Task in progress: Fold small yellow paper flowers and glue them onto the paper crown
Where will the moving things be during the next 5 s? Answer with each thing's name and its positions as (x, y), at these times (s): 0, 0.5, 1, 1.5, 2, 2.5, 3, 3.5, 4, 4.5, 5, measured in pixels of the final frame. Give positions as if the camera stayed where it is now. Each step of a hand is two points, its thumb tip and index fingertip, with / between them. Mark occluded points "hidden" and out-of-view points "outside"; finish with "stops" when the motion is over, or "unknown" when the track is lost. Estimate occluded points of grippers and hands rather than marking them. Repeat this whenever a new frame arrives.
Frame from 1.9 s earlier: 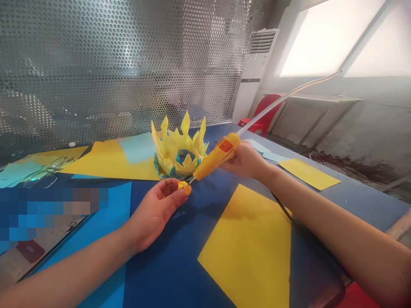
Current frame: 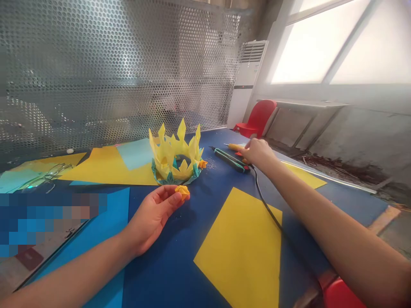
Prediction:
small yellow paper flower: (183, 192) (181, 189) (180, 187) (177, 185) (179, 189) (183, 181) (179, 180) stops
left hand: (184, 191)/(180, 188) (181, 186)/(182, 186) (181, 187)/(181, 188) (176, 184)/(180, 189) (181, 188)/(178, 194) (178, 184)/(178, 191) (170, 185)/(173, 189) stops
right hand: (233, 139)/(235, 134) (187, 206)/(186, 199) (192, 194)/(183, 195) (193, 193)/(181, 192) (184, 201)/(181, 194) (189, 178)/(189, 178) (186, 179)/(183, 180) stops

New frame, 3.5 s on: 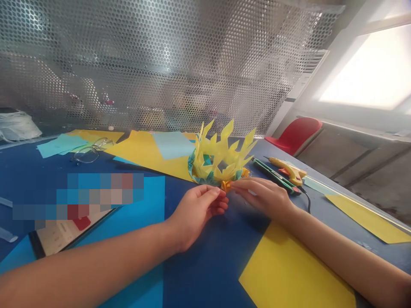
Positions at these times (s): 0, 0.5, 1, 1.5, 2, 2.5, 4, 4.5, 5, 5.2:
right hand: (236, 189)/(231, 187) (235, 188)/(230, 186) (235, 187)/(230, 187) (236, 185)/(231, 185) (235, 185)/(231, 183) (235, 184)/(231, 182) (224, 183)/(229, 173) (223, 182)/(229, 174) (223, 185)/(227, 179) (225, 185)/(230, 182)

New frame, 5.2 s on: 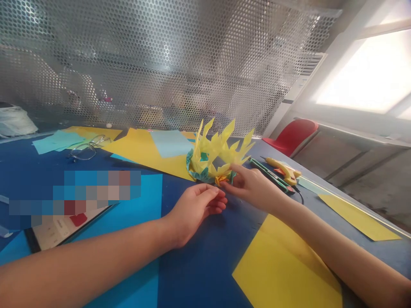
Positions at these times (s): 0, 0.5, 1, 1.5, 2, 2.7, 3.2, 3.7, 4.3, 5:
small yellow paper flower: (221, 181) (221, 181) (221, 182) (228, 183) (239, 191) (241, 203) (243, 194) (241, 193) (236, 199) (236, 200)
yellow and blue paper crown: (216, 159) (216, 159) (217, 158) (218, 158) (220, 164) (219, 168) (216, 165) (214, 164) (211, 168) (211, 168)
left hand: (216, 187)/(224, 195) (218, 187)/(224, 195) (218, 188)/(225, 196) (217, 187)/(222, 195) (241, 208)/(227, 185) (246, 215)/(233, 190) (241, 205)/(237, 187) (231, 194)/(243, 199) (229, 194)/(234, 190) (228, 198)/(231, 187)
right hand: (221, 183)/(227, 180) (220, 184)/(231, 184) (221, 185)/(224, 181) (229, 186)/(243, 188) (234, 193)/(242, 190) (232, 206)/(245, 208) (245, 196)/(236, 189) (243, 195)/(235, 192) (237, 202)/(233, 201) (239, 204)/(229, 199)

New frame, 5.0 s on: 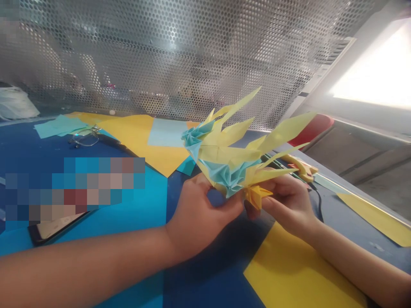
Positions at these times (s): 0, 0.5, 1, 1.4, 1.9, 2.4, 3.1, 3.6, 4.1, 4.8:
left hand: (246, 193)/(250, 181) (248, 194)/(251, 178) (248, 194)/(252, 179) (247, 193)/(252, 180) (247, 193)/(250, 184) (247, 194)/(251, 185) (246, 191)/(248, 184) (246, 191)/(249, 184) (245, 194)/(251, 182) (245, 196)/(256, 190)

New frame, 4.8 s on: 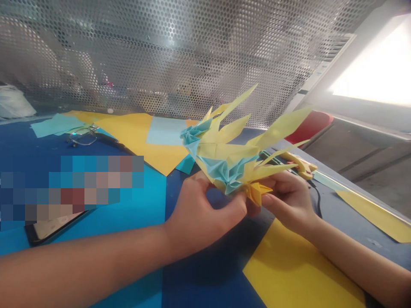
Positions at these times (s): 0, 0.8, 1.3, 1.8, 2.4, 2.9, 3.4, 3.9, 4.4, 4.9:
left hand: (244, 194)/(255, 187) (248, 198)/(253, 176) (256, 202)/(255, 176) (282, 226)/(265, 182) (232, 176)/(240, 203) (253, 198)/(274, 201) (231, 204)/(251, 209) (224, 187)/(243, 196) (230, 175)/(234, 172) (217, 183)/(217, 182)

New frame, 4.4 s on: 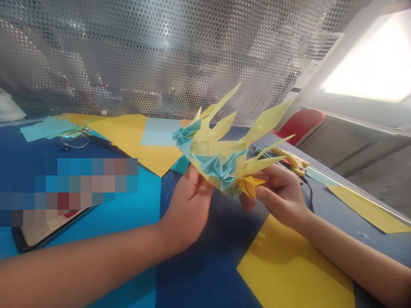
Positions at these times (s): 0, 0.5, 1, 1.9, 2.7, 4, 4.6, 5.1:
small yellow paper flower: (249, 185) (248, 186) (249, 185) (254, 178) (258, 174) (259, 170) (258, 166) (255, 174)
yellow and blue paper crown: (220, 151) (217, 154) (214, 154) (213, 152) (217, 148) (216, 144) (217, 143) (218, 150)
left hand: (222, 174)/(226, 170) (210, 182)/(209, 181) (214, 179)/(214, 183) (217, 180)/(214, 193) (228, 184)/(236, 177) (269, 231)/(268, 180) (271, 223)/(255, 167) (248, 193)/(252, 170)
right hand: (254, 190)/(242, 183) (251, 192)/(242, 184) (252, 189)/(251, 158) (258, 180)/(257, 171) (263, 175)/(260, 167) (258, 171)/(260, 164) (261, 173)/(260, 160) (237, 190)/(265, 136)

